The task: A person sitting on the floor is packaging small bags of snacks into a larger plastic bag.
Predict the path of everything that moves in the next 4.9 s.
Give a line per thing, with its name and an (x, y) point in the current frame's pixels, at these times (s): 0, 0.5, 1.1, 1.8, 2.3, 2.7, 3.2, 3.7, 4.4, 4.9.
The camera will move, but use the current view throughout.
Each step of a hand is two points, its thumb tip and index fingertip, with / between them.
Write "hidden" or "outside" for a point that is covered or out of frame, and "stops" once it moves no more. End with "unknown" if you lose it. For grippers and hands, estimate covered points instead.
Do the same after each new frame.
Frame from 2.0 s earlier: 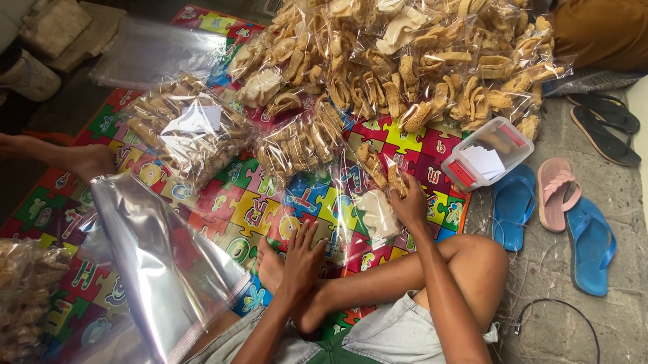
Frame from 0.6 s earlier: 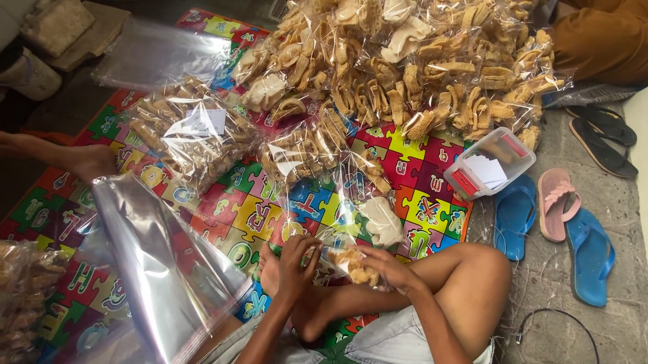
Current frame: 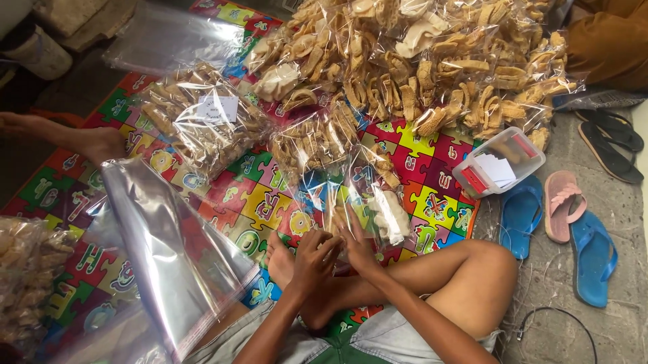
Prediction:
small packet of tan crackers: (342, 210) (330, 170) (328, 164) stops
small packet of tan crackers: hidden hidden hidden hidden hidden hidden (382, 106) (399, 129) (416, 165) (416, 165)
small packet of curled tan crackers: hidden hidden hidden hidden hidden hidden (419, 94) (441, 118) (452, 117) (452, 117)
left hand: (340, 239)/(342, 241) (340, 239)/(342, 242) (341, 239)/(342, 239) (297, 233)/(297, 230) (291, 238)/(289, 238) (290, 240)/(288, 240) (289, 238)/(287, 239) (295, 228)/(293, 231) (301, 227)/(299, 225) (303, 225)/(300, 222)
right hand: (342, 220)/(350, 203) (328, 168)/(325, 176) (316, 182)/(324, 179) (379, 288)/(370, 287) (390, 157)/(407, 109) (367, 101)/(401, 57) (373, 123)/(398, 90) (393, 151)/(417, 117) (449, 171)/(437, 166) (448, 174)/(443, 162)

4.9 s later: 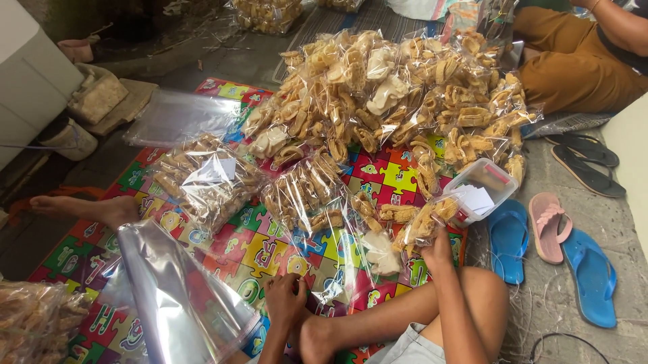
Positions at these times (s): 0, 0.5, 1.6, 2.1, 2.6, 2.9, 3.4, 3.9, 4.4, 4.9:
small packet of tan crackers: (441, 211) (443, 208) (453, 211) (456, 215) (469, 218) (406, 222) (339, 262) (348, 265) (353, 266) (339, 277)
small packet of tan crackers: (420, 224) (421, 222) (431, 224) (434, 226) (425, 225) stops
left hand: (302, 282)/(299, 279) (302, 282)/(299, 280) (304, 284)/(300, 281) (304, 283)/(300, 281) (304, 281)/(301, 278) (294, 262)/(296, 256) (332, 288)/(324, 269) (337, 290)/(334, 274) (335, 287)/(331, 266) (311, 277)/(310, 265)
right hand: (436, 222)/(431, 210) (434, 224)/(432, 208) (451, 221)/(446, 215) (457, 222)/(450, 220) (484, 224)/(468, 211) (419, 228)/(409, 215) (342, 273)/(338, 259) (353, 262)/(350, 259) (357, 261)/(355, 255) (364, 270)/(355, 261)

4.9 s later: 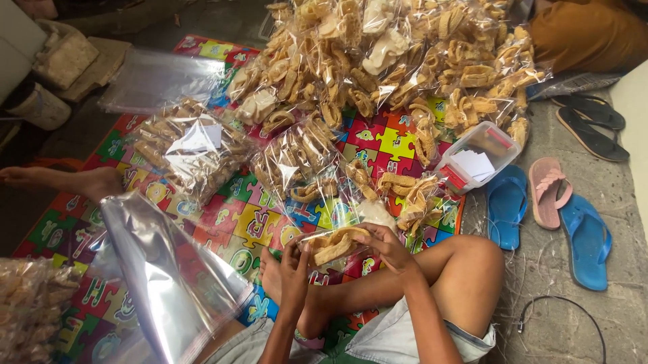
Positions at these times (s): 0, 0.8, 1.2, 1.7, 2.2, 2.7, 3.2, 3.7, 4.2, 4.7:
small packet of tan crackers: (335, 245) (335, 250) (405, 183) (382, 223) (360, 272) (353, 219) (335, 212) (340, 202) (346, 202) (341, 206)
left hand: (306, 246)/(305, 234) (303, 245)/(311, 246) (268, 245)/(288, 230) (336, 262)/(334, 236) (326, 248)/(330, 245) (328, 245)/(330, 240) (331, 246)/(322, 231) (352, 265)/(345, 262) (349, 268)/(333, 260) (344, 268)/(322, 257)
right hand: (361, 237)/(352, 228) (355, 242)/(345, 238) (424, 192)/(416, 191) (403, 227)/(398, 220) (375, 262)/(380, 268) (355, 241)/(366, 220) (347, 229)/(343, 211) (351, 221)/(363, 205) (362, 225)/(362, 211) (358, 226)/(358, 218)

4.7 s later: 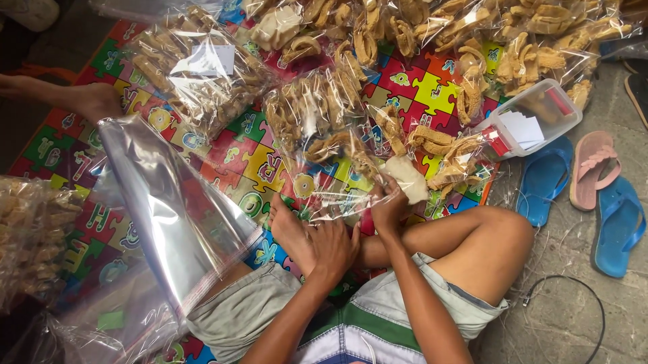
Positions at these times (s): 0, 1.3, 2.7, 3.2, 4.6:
small packet of tan crackers: (463, 151) (463, 151) (421, 229) (362, 167) (371, 161)
left hand: (357, 227)/(335, 214) (390, 193)/(356, 163) (354, 206)/(356, 181) (370, 217)/(368, 190) (375, 205)/(353, 176)
right hand: (377, 185)/(377, 176) (382, 201)/(404, 207) (444, 212)/(439, 206) (364, 204)/(372, 186) (364, 207)/(381, 187)

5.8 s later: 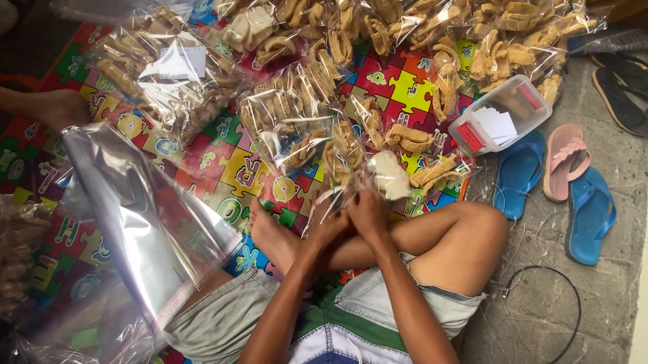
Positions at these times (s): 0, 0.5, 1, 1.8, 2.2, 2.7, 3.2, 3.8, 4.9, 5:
large clear bag of snack packets, unlabelled: (299, 126) (301, 122) (302, 125) (297, 104) (296, 99) (300, 97) (296, 106) stops
small packet of tan crackers: (306, 149) (306, 149) hidden hidden (288, 117) (292, 118) (287, 124) stops
small packet of tan crackers: (337, 160) (335, 148) (332, 147) (327, 146) (324, 135) (330, 131) (325, 135) (325, 135) hidden hidden
small packet of tan crackers: (349, 147) (350, 139) (348, 136) (341, 140) (337, 129) (343, 127) (337, 128) (337, 128) hidden hidden
small packet of tan crackers: (409, 139) (409, 139) (409, 139) (409, 139) (409, 139) (409, 139) (409, 139) (420, 117) (311, 162) (307, 156)
left hand: (345, 204)/(324, 172) (342, 200)/(331, 180) (349, 197)/(345, 181) (313, 187)/(298, 156) (327, 172)/(301, 138) (338, 159)/(320, 150) (335, 180)/(311, 172) (328, 193)/(307, 177) (333, 194)/(311, 167) (325, 188)/(312, 196)
right hand: (348, 190)/(354, 194) (342, 190)/(341, 171) (349, 211)/(357, 218) (368, 203)/(374, 214) (366, 200)/(374, 213) (366, 202)/(374, 211) (398, 190)/(400, 188) (418, 140)/(431, 120) (321, 191)/(324, 164) (319, 190)/(328, 158)

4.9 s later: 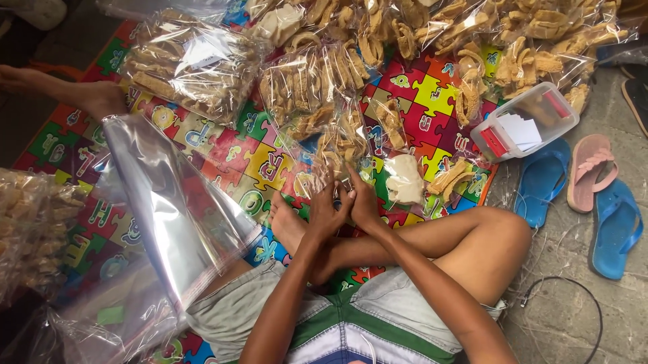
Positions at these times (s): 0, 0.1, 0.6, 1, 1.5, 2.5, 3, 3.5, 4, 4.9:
small packet of tan crackers: (332, 160) (329, 154) (326, 152) (329, 153) (335, 145) hidden hidden hidden hidden hidden
small packet of tan crackers: (450, 178) (450, 178) (449, 181) (443, 163) (436, 158) (355, 187) (337, 169) (327, 159) (327, 156) hidden
left hand: (352, 192)/(332, 164) (344, 186)/(331, 194) (344, 189)/(328, 178) (342, 186)/(324, 165) (339, 186)/(334, 164) (332, 177)/(329, 172) (329, 185)/(316, 167) (323, 186)/(302, 169) (346, 182)/(316, 160) (334, 178)/(325, 153)
right hand: (340, 189)/(344, 163) (338, 188)/(349, 157) (440, 181)/(450, 182) (433, 177)/(452, 172) (433, 181)/(441, 181) (362, 197)/(373, 199) (338, 204)/(342, 203) (338, 198)/(338, 177) (339, 210)/(347, 211) (413, 163)/(414, 151)

